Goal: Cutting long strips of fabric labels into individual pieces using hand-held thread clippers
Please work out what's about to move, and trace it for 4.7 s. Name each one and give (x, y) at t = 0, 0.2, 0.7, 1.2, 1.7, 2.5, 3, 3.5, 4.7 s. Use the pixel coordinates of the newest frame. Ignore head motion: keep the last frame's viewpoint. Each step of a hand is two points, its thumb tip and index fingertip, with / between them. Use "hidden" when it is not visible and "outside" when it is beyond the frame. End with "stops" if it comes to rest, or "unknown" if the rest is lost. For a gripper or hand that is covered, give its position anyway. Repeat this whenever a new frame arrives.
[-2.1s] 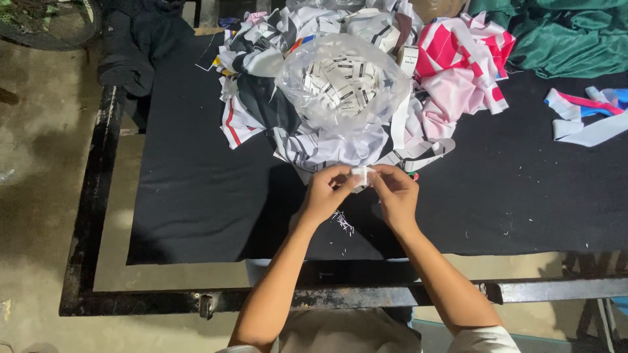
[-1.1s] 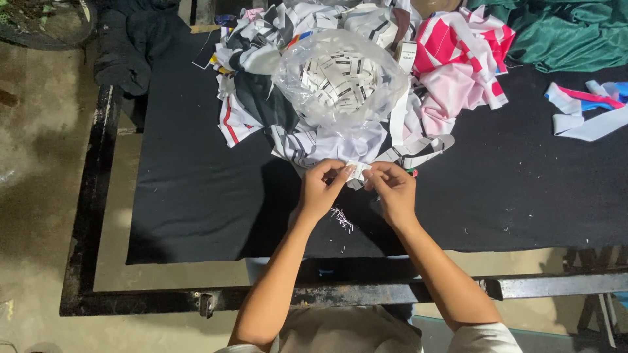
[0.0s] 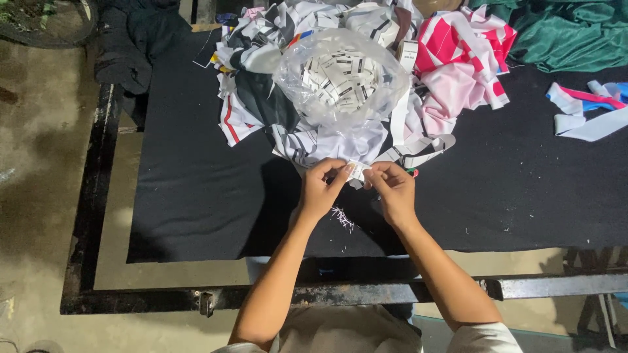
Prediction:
long white printed label strip: (402, 152) (402, 152) (402, 152) (402, 152) (402, 152) (402, 152) (402, 152) (402, 152) (371, 173)
left hand: (353, 166)/(350, 168) (353, 166)/(351, 169) (351, 164)/(350, 169) (349, 163)/(351, 170) (349, 169)/(346, 174) (329, 156)/(331, 164) (347, 162)/(344, 160) (340, 163)/(340, 156) (341, 163)/(346, 159)
right hand: (366, 171)/(366, 170) (366, 171)/(367, 170) (364, 173)/(365, 171) (367, 173)/(372, 170) (366, 176)/(373, 163) (369, 173)/(369, 170) (369, 170)/(371, 169) (373, 171)/(371, 166) (338, 67)/(345, 75)

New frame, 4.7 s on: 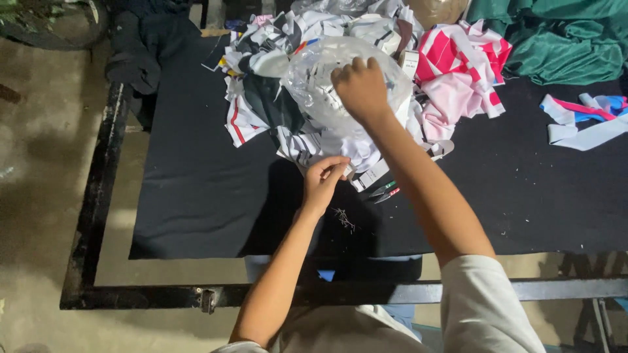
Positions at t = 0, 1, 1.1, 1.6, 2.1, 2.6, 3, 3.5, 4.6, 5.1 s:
long white printed label strip: (373, 174) (386, 158) (388, 158) (360, 146) (371, 148) (360, 148) (366, 149) (363, 146) (354, 154) (358, 149)
left hand: (344, 164)/(349, 161) (339, 161)/(338, 147) (344, 164)/(344, 155) (258, 151)/(252, 143) (240, 147)/(234, 136) (256, 145)/(241, 128) (260, 147)/(252, 133) (262, 145)/(255, 131) (251, 146)/(247, 142) (249, 137)/(253, 136)
right hand: (342, 73)/(349, 81) (346, 188)/(354, 148) (350, 186)/(355, 150) (445, 142)/(458, 121) (463, 155)/(480, 120) (459, 160)/(454, 148) (466, 155)/(471, 134) (473, 144)/(470, 142) (457, 144)/(461, 162) (464, 140)/(462, 155)

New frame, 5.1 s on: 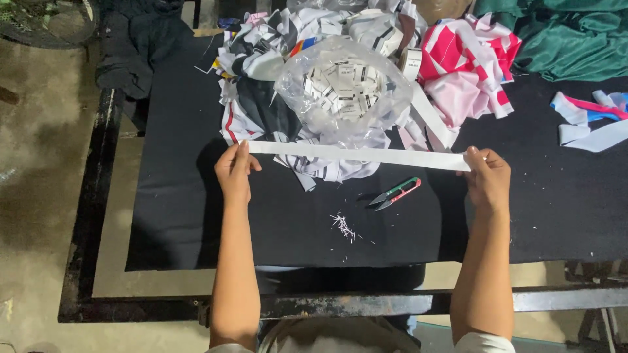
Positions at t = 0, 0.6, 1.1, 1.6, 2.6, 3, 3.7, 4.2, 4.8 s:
long white printed label strip: (357, 155) (365, 152) (381, 153) (367, 168) (388, 198) (364, 187) (357, 201) (353, 206) (351, 179)
left hand: (244, 144)/(248, 143) (243, 148)/(242, 146) (298, 159)/(287, 142) (351, 188)/(349, 174) (335, 195)/(349, 174) (341, 224)/(359, 174) (348, 213)/(356, 190) (364, 220)/(363, 198) (314, 178)/(323, 162)
right hand: (470, 145)/(468, 160) (483, 148)/(488, 143) (414, 164)/(407, 153) (339, 221)/(330, 215) (379, 228)/(374, 216) (362, 214)/(357, 193) (370, 205)/(366, 210) (368, 202)/(368, 216) (387, 180)/(382, 171)

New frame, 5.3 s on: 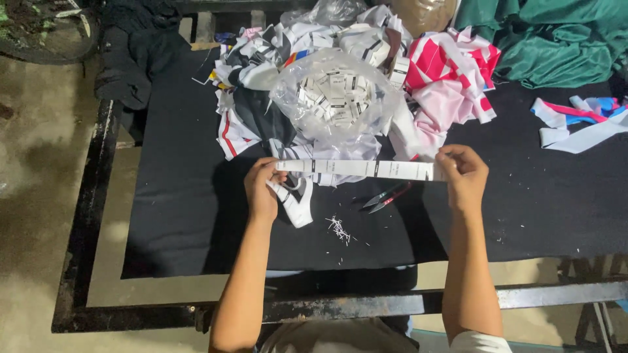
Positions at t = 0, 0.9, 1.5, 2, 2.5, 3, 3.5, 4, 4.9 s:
long white printed label strip: (355, 169) (336, 171) (343, 198) (353, 183) (351, 179) (355, 171) (389, 154) (402, 151) (378, 171)
left hand: (274, 165)/(277, 162) (316, 176)/(312, 199) (308, 209)/(327, 204) (316, 183)/(315, 202) (332, 200)/(324, 216) (326, 195)/(321, 204) (275, 164)/(277, 164) (274, 163)/(262, 144) (290, 169)/(299, 164)
right hand: (437, 154)/(442, 149) (350, 189)/(355, 162) (374, 174)/(383, 191) (323, 236)/(318, 195) (340, 226)/(336, 189) (405, 168)/(403, 144) (514, 149)/(521, 131) (527, 154)/(548, 137) (469, 150)/(481, 131)

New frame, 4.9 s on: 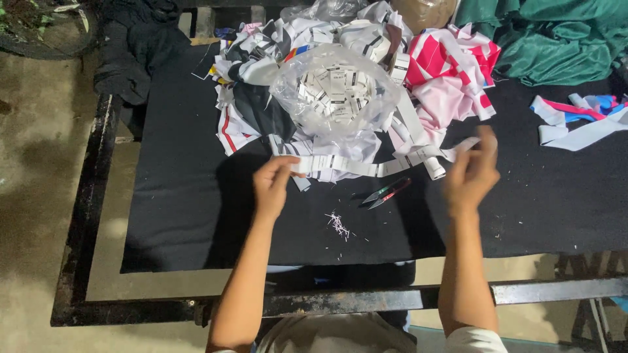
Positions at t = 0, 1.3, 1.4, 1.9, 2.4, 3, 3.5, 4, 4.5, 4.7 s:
long white printed label strip: (378, 168) (363, 161) (361, 170) (356, 160) (360, 160) (366, 179) (330, 168) (348, 175) stops
green and red thread clippers: (387, 192) (387, 192) (387, 192) (387, 192) (387, 192) (387, 192) (379, 199) (386, 189) (385, 181) (382, 170)
left hand: (290, 165)/(299, 160) (271, 153)/(272, 164) (275, 155)/(275, 162) (260, 149)/(270, 156) (280, 155)/(283, 151) (291, 158)/(291, 155) (287, 154)/(287, 153) (293, 156)/(293, 155) (294, 151)/(294, 148) (301, 147)/(301, 141)
right hand: (469, 148)/(481, 129) (436, 159)/(437, 158) (435, 169)/(434, 170) (452, 154)/(453, 163) (430, 155)/(452, 133) (426, 158)/(446, 132) (389, 202)/(386, 189) (394, 194)/(393, 187) (388, 189)/(390, 183) (377, 182)/(375, 167)

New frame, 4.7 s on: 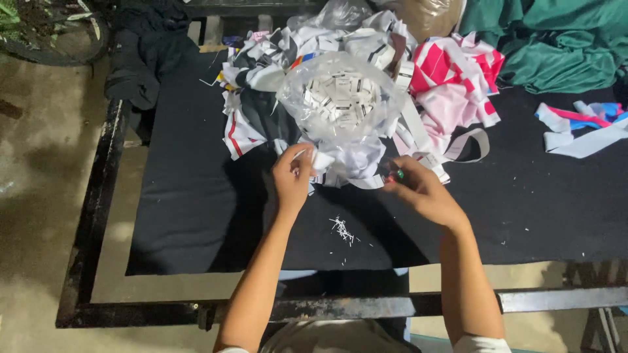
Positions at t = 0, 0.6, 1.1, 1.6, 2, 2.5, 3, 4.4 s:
long white printed label strip: (353, 179) (355, 158) (368, 153) (369, 158) (362, 165) (370, 186) (347, 156) (355, 165)
green and red thread clippers: (394, 175) (413, 155) (416, 151) (414, 148) (417, 153) (406, 137) (405, 131) (377, 159)
left hand: (309, 151)/(310, 146) (352, 163)/(357, 167) (356, 165)/(357, 160) (357, 168)/(351, 155) (351, 170)/(352, 129) (372, 193)/(382, 172) (351, 161)/(348, 122) (359, 173)/(367, 142)
right hand: (385, 187)/(383, 172) (370, 167)/(362, 118) (376, 167)/(362, 118) (376, 165)/(362, 128) (381, 168)/(362, 133) (375, 149)/(362, 124) (396, 146)/(399, 131) (373, 146)/(382, 180)

